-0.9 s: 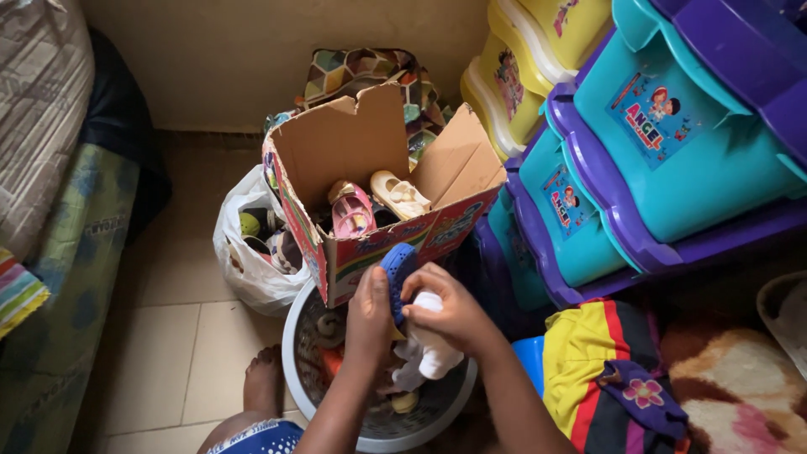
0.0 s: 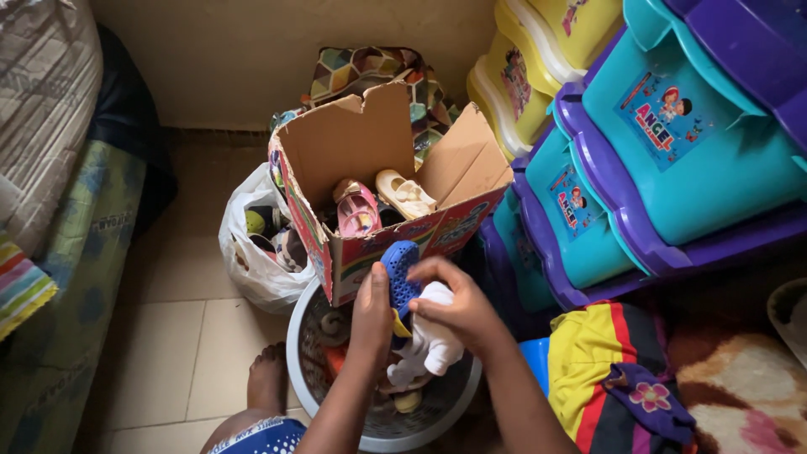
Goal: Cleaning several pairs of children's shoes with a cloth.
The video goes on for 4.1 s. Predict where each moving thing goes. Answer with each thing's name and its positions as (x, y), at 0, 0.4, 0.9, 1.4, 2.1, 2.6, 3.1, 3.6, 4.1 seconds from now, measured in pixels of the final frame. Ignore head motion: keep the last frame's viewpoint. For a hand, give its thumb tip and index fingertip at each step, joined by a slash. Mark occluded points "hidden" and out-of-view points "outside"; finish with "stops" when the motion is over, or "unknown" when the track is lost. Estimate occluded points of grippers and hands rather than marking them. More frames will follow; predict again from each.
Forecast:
small blue clog with yellow strap: (401, 280) (418, 279) (392, 309) (397, 312) (406, 300) (411, 307) (391, 298) (372, 295) (357, 278)
white cloth: (430, 335) (452, 299) (409, 301) (410, 308) (429, 308) (438, 316) (434, 314) (402, 361) (425, 338)
left hand: (375, 267)/(400, 274) (439, 300)/(401, 267) (407, 307)/(394, 292) (413, 307)/(400, 299) (424, 310)/(410, 274) (425, 302)/(426, 274) (357, 260)/(384, 243) (337, 256)/(364, 243) (347, 256)/(331, 234)
right hand: (411, 307)/(413, 273) (484, 254)/(485, 250) (407, 308)/(392, 286) (413, 307)/(397, 285) (426, 288)/(419, 265) (444, 273)/(430, 256) (427, 287)/(415, 256) (408, 302)/(390, 291) (429, 310)/(422, 291)

